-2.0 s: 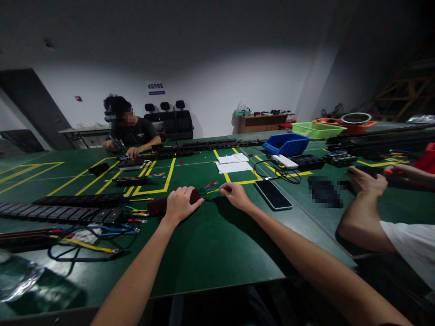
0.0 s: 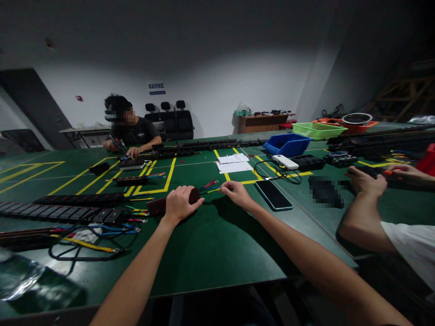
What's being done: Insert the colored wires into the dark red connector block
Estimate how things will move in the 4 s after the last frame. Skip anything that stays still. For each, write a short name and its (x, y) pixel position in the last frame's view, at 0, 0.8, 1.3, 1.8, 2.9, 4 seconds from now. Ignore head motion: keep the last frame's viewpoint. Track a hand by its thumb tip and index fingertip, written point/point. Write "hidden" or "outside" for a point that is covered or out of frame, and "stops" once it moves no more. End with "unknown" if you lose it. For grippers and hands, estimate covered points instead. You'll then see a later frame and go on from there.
right hand: (221, 188)/(221, 191) (221, 191)/(221, 192) (221, 191)/(221, 193) (221, 192)/(221, 192) (221, 187)/(218, 185) (221, 184)/(216, 183)

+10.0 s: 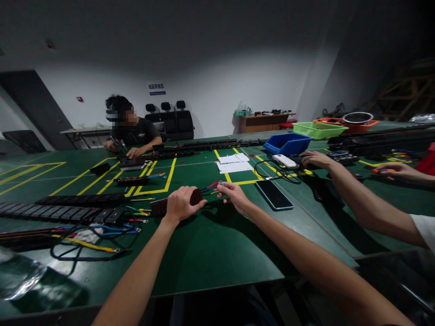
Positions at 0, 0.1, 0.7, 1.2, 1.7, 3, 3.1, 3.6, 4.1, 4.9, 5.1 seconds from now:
bundle of colored wires: (211, 189) (212, 191) (214, 194) (213, 196) (217, 198) (213, 197) (213, 197) (215, 196) (212, 198) stops
right hand: (217, 187)/(214, 187) (218, 184)/(215, 187) (219, 185)/(215, 190) (218, 186)/(215, 192) (217, 190)/(216, 194) (215, 192)/(215, 196) (215, 192)/(215, 196) (218, 187)/(216, 193) (215, 192)/(215, 197) (219, 194)/(220, 196) (220, 195)/(221, 197)

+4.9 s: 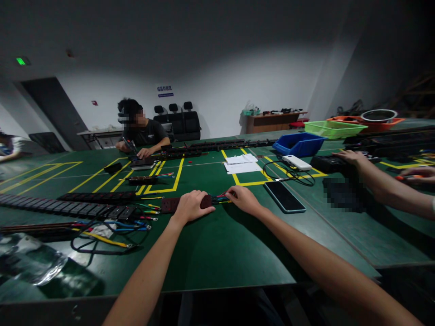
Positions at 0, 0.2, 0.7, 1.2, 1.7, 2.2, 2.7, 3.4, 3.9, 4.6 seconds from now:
right hand: (227, 194)/(228, 196) (227, 195)/(229, 197) (227, 194)/(229, 196) (231, 194)/(231, 195) (231, 196)/(231, 195) (232, 195)/(230, 196) (232, 196)/(231, 197) (231, 196)/(231, 197) (234, 197)/(237, 199) (230, 193)/(236, 200)

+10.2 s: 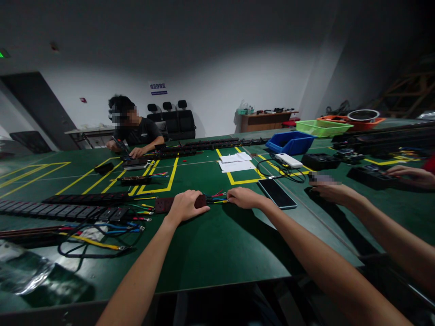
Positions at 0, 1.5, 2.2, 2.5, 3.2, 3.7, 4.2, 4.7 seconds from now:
right hand: (229, 200)/(230, 204) (230, 199)/(230, 199) (228, 192)/(227, 187) (227, 186)/(228, 181) (227, 195)/(232, 198) (226, 198)/(230, 197) (228, 196)/(232, 197) (228, 196)/(232, 200)

